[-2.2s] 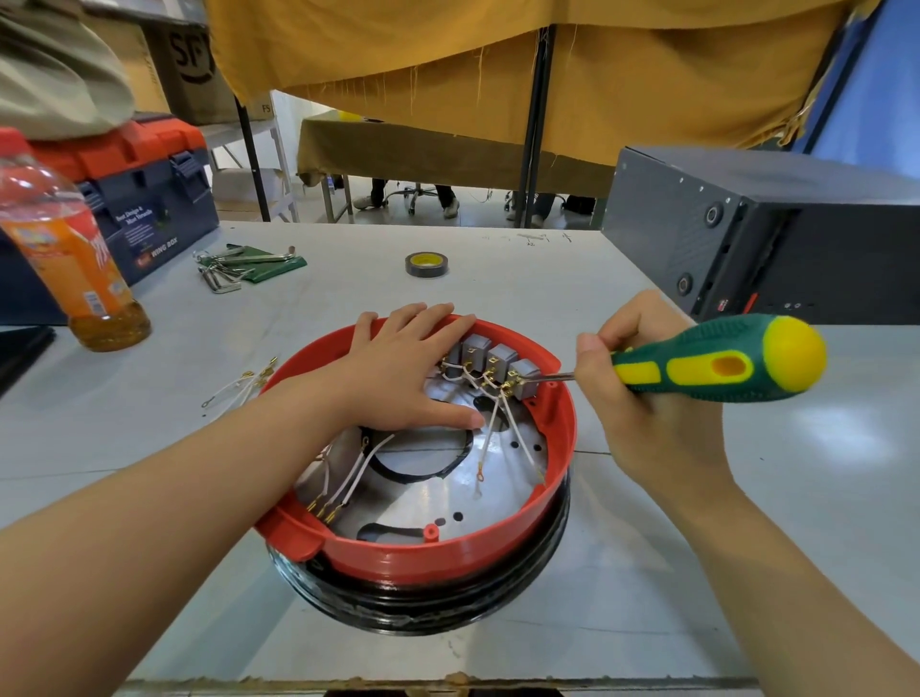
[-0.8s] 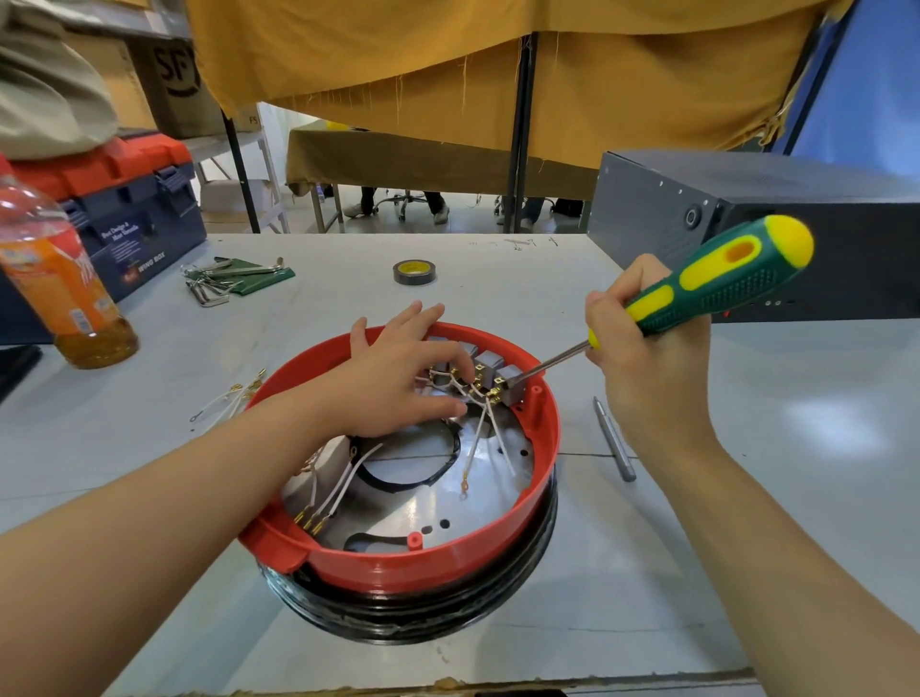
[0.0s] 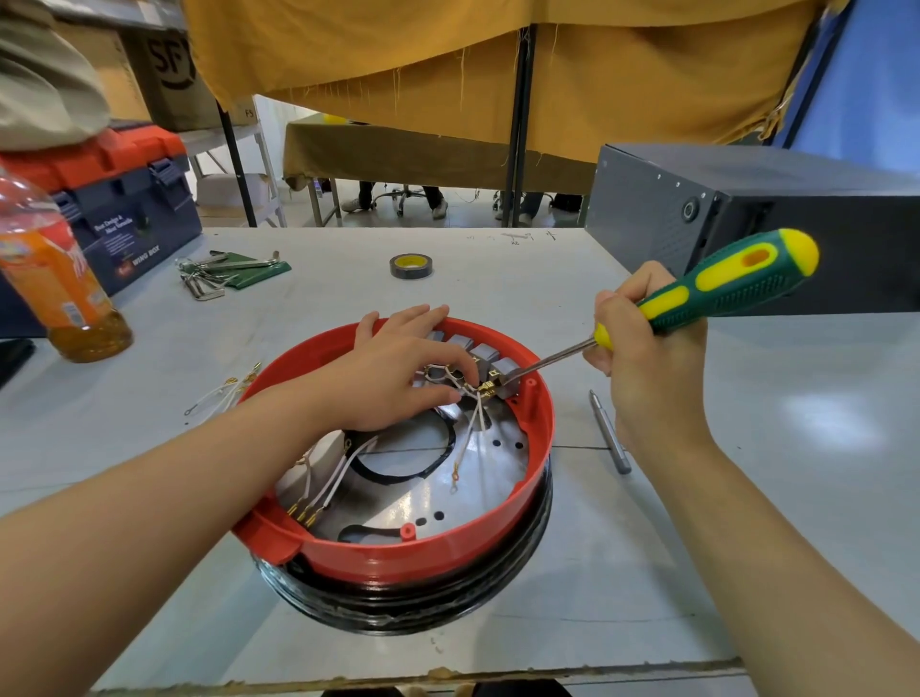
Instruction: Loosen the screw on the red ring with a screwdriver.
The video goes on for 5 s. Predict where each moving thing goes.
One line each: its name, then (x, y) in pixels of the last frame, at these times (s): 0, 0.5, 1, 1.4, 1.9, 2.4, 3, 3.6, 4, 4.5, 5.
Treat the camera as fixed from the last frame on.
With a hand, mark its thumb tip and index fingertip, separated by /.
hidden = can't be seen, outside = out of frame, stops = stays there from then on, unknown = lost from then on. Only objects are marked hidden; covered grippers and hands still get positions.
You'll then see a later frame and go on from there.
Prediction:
green and yellow screwdriver: (673, 302) (689, 301) (635, 266) (619, 306) (600, 343) (633, 295) (585, 362) (630, 297) (640, 295) (639, 301) (620, 303)
left hand: (463, 387)/(485, 378) (464, 384)/(483, 379) (456, 383)/(466, 372) (458, 384)/(468, 374) (456, 386)/(469, 376) (455, 390)/(470, 377) (457, 390)/(471, 378) (455, 389)/(468, 380) stops
right hand: (595, 295)/(621, 323) (606, 297)/(632, 322) (561, 267)/(585, 291) (539, 293)/(564, 318) (515, 320)/(539, 339) (565, 275)/(586, 309) (504, 335)/(530, 352) (551, 289)/(573, 312) (565, 290)/(585, 311) (562, 290)/(580, 315) (556, 300)/(580, 319)

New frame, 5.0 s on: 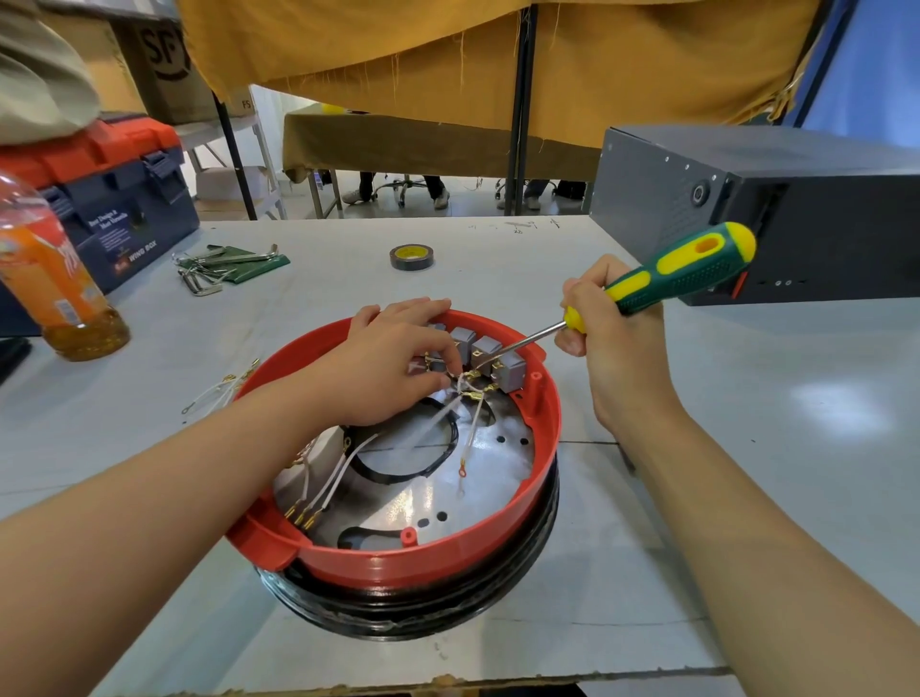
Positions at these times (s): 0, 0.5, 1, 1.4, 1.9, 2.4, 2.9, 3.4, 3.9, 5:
green and yellow screwdriver: (630, 292) (657, 289) (606, 287) (597, 292) (589, 259) (623, 280) (615, 288) (632, 271) (625, 278) (644, 276)
left hand: (453, 372)/(464, 374) (447, 364)/(459, 321) (454, 382)/(438, 294) (440, 376)/(445, 336) (447, 373)/(463, 342) (447, 374)/(462, 344) (445, 375)/(462, 344) (442, 373)/(462, 345) (440, 373)/(461, 347) (432, 358)/(454, 333)
right hand: (562, 290)/(587, 310) (586, 275)/(609, 302) (530, 276)/(553, 302) (521, 278)/(540, 305) (517, 267)/(542, 288) (547, 268)/(568, 297) (537, 276)/(558, 304) (559, 270)/(577, 292) (550, 269)/(572, 295) (580, 262)/(600, 286)

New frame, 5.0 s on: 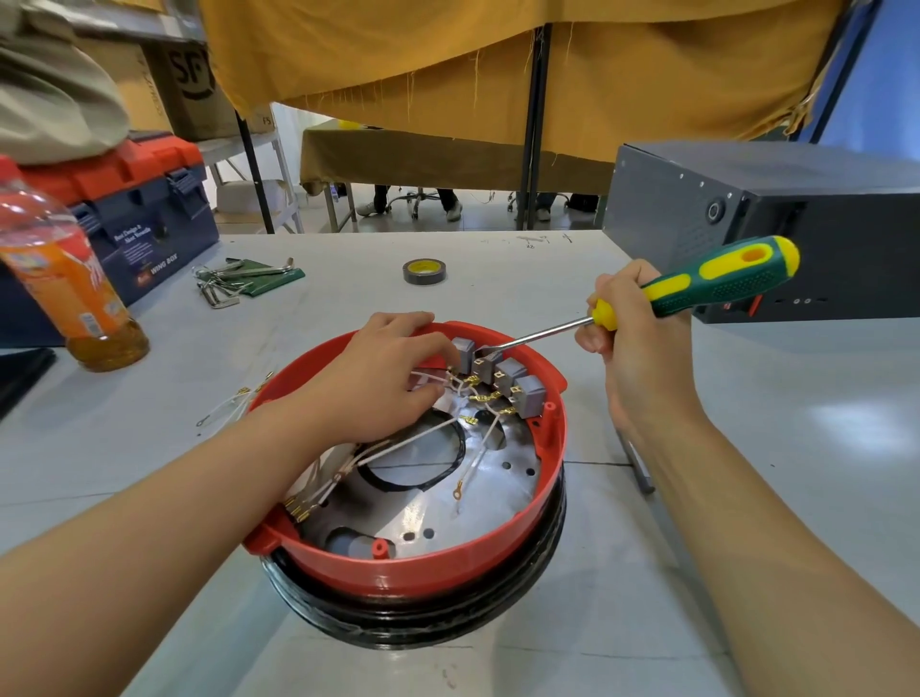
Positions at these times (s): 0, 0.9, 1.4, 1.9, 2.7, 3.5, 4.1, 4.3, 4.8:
green and yellow screwdriver: (658, 297) (588, 319) (587, 314) (615, 304) (561, 315) (587, 298) (593, 303) (606, 295) (586, 300)
left hand: (443, 375)/(466, 351) (446, 376)/(457, 372) stops
right hand: (593, 283)/(613, 308) (512, 304)/(532, 327) (513, 299)/(534, 326) (559, 290)/(581, 317) (481, 318)/(511, 333) (518, 295)/(537, 318) (520, 295)/(536, 319) (530, 289)/(550, 313) (525, 304)/(541, 324)

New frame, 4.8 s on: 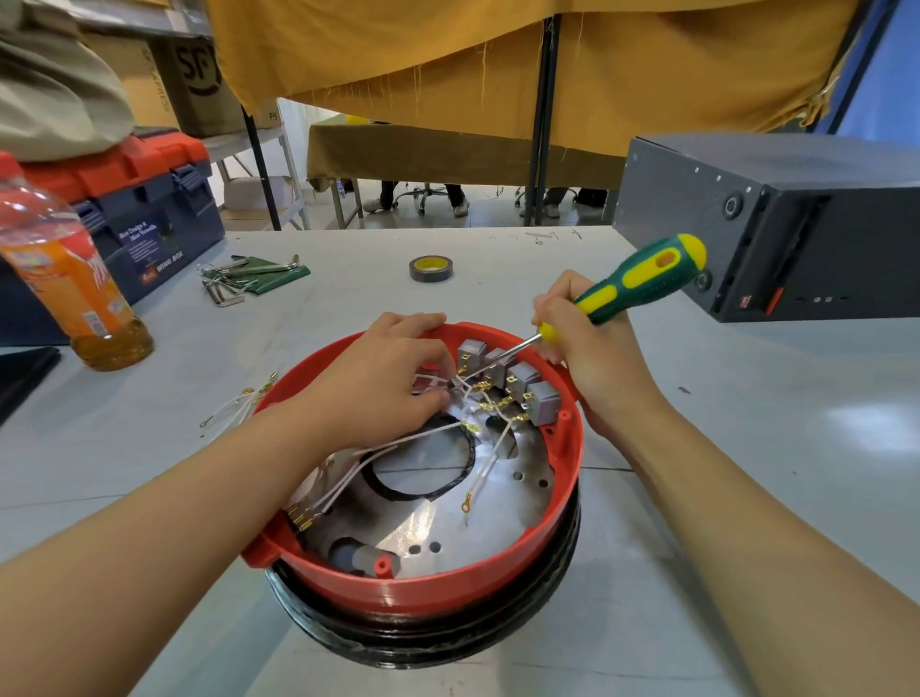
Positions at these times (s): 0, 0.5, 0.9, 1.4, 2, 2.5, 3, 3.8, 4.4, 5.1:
green and yellow screwdriver: (601, 300) (625, 295) (631, 293) (632, 292) (611, 303) (622, 296) (635, 296) stops
left hand: (454, 385)/(463, 373) (454, 386)/(465, 372) (455, 382)/(464, 373) (458, 366)/(463, 369) (462, 358)/(451, 377) (457, 362)/(454, 383) (449, 361)/(451, 383) stops
right hand: (536, 304)/(553, 325) (547, 287)/(564, 312) (557, 287)/(576, 312) (559, 290)/(581, 310) (533, 292)/(549, 317) (545, 288)/(559, 314) (563, 286)/(584, 310) (568, 287)/(589, 314) (561, 287)/(582, 313) (574, 283)/(596, 309)

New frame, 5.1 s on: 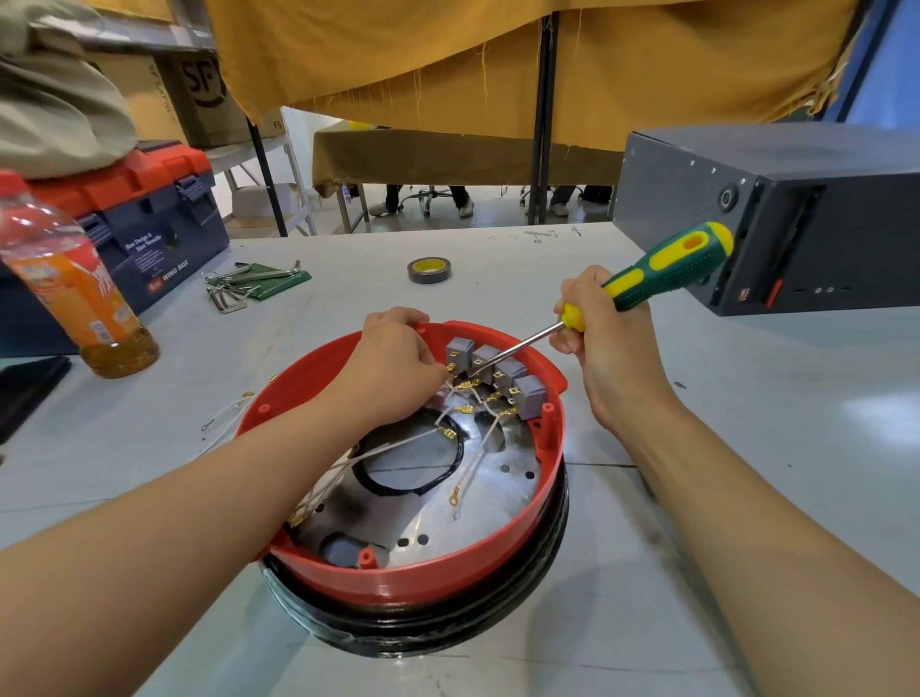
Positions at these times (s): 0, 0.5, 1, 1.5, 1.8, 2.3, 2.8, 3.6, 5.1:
green and yellow screwdriver: (621, 292) (616, 290) (621, 296) (628, 289) (598, 278) (578, 345) (586, 340) (595, 332) (579, 385)
white wire with brass terminals: (425, 434) (426, 434) (433, 445) (398, 395) (348, 381) (218, 351) (198, 454) stops
left hand: (435, 362)/(437, 384) (437, 360)/(437, 384) (436, 366)/(435, 386) (404, 312)/(398, 337) (323, 316)/(329, 328) (173, 323)/(181, 322) (191, 393)/(198, 408) (379, 385)/(376, 313) (488, 420)/(447, 330)
right hand: (560, 280)/(581, 305) (548, 281)/(562, 306) (563, 285)/(580, 306) (569, 265)/(580, 290) (520, 265)/(536, 280) (506, 314)/(516, 348) (514, 309)/(524, 345) (529, 305)/(532, 342) (508, 359)/(535, 387)

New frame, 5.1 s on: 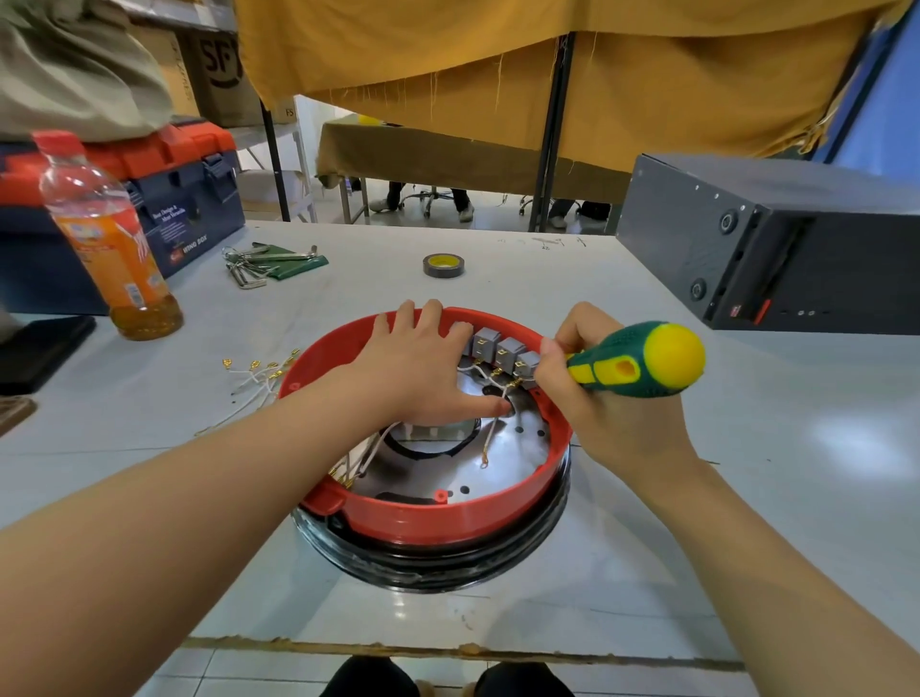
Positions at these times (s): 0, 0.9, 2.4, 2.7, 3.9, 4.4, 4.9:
green and yellow screwdriver: (604, 366) (670, 313) (664, 331) (653, 347) (661, 302) (644, 308) (659, 335)
left hand: (507, 401)/(470, 318) (504, 403)/(469, 317) (501, 399)/(481, 402) stops
right hand: (541, 341)/(565, 366) (598, 313)/(612, 338) (595, 319)/(603, 347) (584, 326)/(592, 354) (590, 300)/(608, 330) (577, 318)/(598, 339) (589, 317)/(599, 350)

